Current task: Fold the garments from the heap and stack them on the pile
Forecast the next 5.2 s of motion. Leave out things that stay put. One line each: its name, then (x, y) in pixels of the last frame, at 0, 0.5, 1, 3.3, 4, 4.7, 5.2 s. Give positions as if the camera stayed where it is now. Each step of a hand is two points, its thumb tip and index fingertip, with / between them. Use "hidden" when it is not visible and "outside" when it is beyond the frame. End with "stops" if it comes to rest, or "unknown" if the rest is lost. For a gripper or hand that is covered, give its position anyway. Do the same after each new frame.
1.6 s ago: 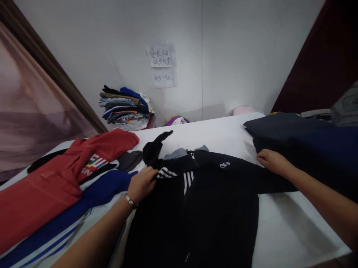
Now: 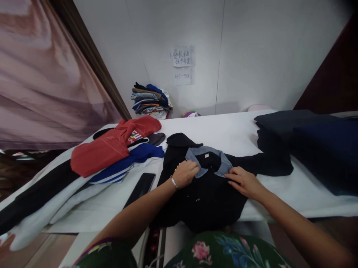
black zip jacket with white stripes and grey collar: (202, 190) (198, 191) (202, 188) (216, 139) (211, 159) (213, 157) (215, 162)
left hand: (192, 173)/(196, 174) (182, 163)/(181, 159) (183, 171)/(182, 165) unknown
right hand: (231, 181)/(223, 176) (237, 157)/(234, 155) (262, 144)/(260, 145) (291, 56)/(305, 42) (259, 165)/(256, 158) (276, 174)/(269, 167) (284, 180)/(279, 173)

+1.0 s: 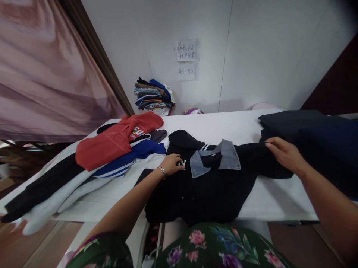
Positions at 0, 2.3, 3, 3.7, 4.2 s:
black zip jacket with white stripes and grey collar: (202, 186) (218, 138) (213, 157) (215, 156) (216, 161)
right hand: (266, 145)/(263, 146) (305, 51)/(322, 36) (261, 166)/(259, 159) (279, 176)/(272, 168) (286, 182)/(281, 175)

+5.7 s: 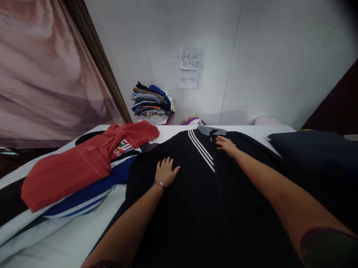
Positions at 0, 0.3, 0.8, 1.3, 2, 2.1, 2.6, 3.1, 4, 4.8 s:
black zip jacket with white stripes and grey collar: (217, 190) (216, 186) (215, 185) (214, 183) (218, 188) (218, 188) (218, 188) (214, 187) (217, 193) (214, 190)
left hand: (179, 167)/(173, 160) (178, 167)/(173, 160) (178, 167)/(173, 160) (178, 167)/(173, 160) (179, 166)/(173, 159) (179, 165)/(173, 158) (228, 244)/(230, 220) (229, 254)/(233, 226) (255, 184)/(259, 189) (240, 77)/(239, 80)
right hand: (217, 143)/(216, 136) (209, 134)/(212, 128) (201, 138)/(199, 134) (209, 148)/(204, 145) (268, 239)/(258, 221) (283, 248)/(271, 230) (343, 242)/(334, 222) (341, 217)/(333, 212) (296, 222)/(283, 198) (286, 250)/(264, 215)

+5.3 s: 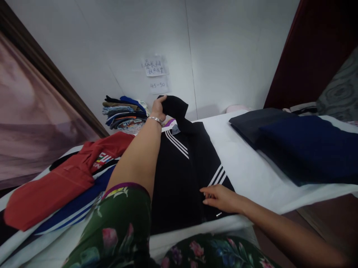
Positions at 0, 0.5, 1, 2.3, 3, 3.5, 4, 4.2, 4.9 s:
left hand: (167, 96)/(168, 98) (174, 101)/(174, 102) (237, 182)/(228, 177) (187, 143)/(189, 144) (184, 145)/(187, 147) (185, 144)/(187, 147) (185, 144)/(187, 147) (188, 143)/(186, 145) (188, 151)/(184, 147)
right hand: (206, 197)/(199, 189) (209, 184)/(206, 174) unknown

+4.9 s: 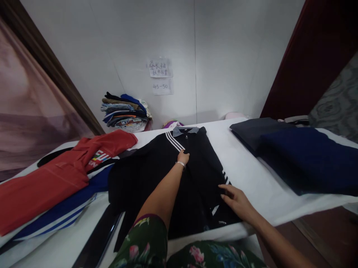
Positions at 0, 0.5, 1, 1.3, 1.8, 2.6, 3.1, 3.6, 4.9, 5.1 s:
black zip jacket with white stripes and grey collar: (183, 182) (185, 183) (184, 183) (184, 182) (184, 184) (182, 176) (179, 176) (186, 181) (189, 178) (188, 179)
left hand: (189, 154)/(185, 150) (200, 155)/(195, 148) (202, 158)/(194, 153) (201, 159)/(194, 153) (202, 159)/(194, 153) (202, 158)/(195, 153) (203, 159)/(195, 153) (167, 170)/(164, 163) (124, 164)/(123, 166) (127, 167)/(126, 166)
right hand: (223, 195)/(217, 188) (222, 183)/(218, 171) (197, 143)/(199, 136) (195, 138)/(199, 132) (193, 142)/(195, 137) (205, 178)/(205, 166) (209, 207)/(205, 190) (213, 216)/(208, 197) stops

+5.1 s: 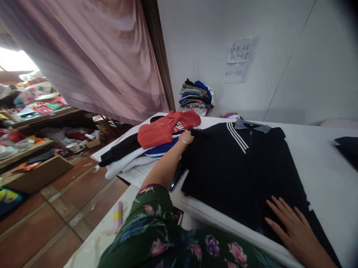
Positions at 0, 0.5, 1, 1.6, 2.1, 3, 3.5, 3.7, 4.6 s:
black zip jacket with white stripes and grey collar: (243, 171) (244, 171) (241, 168) (236, 165) (236, 166) (232, 168) (237, 170) (238, 170) (261, 177)
left hand: (194, 137)/(192, 136) (198, 138)/(199, 139) (193, 136)/(194, 136) (206, 144)/(210, 142) (191, 146)/(197, 153) (207, 103)/(213, 109) (199, 167)/(197, 160) (196, 172)/(196, 168) (257, 194)/(257, 188)
right hand: (268, 223)/(265, 202) (275, 218)/(270, 198) (235, 181)/(229, 172) (204, 145)/(202, 147) (206, 144)/(202, 142) (210, 114)/(208, 113) (237, 94)/(235, 93) (242, 89)/(241, 89) (322, 98)/(316, 98)

